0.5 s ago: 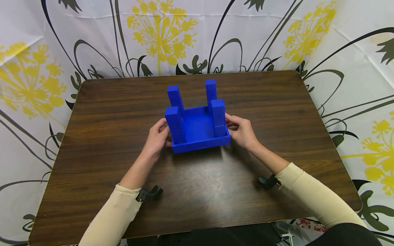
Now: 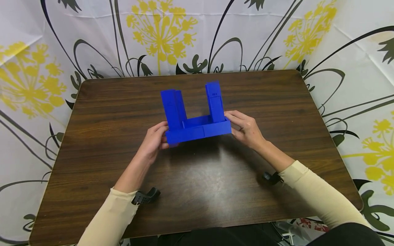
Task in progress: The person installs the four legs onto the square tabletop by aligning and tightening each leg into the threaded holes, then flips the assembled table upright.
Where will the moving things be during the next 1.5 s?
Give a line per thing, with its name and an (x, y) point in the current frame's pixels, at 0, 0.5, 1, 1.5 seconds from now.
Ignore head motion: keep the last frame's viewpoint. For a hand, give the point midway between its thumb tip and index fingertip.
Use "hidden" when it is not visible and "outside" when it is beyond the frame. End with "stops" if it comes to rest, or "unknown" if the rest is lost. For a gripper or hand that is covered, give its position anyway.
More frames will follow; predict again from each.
left hand: (167, 125) (171, 133) (168, 126) (168, 125)
right hand: (215, 121) (214, 120) (215, 114) (213, 113)

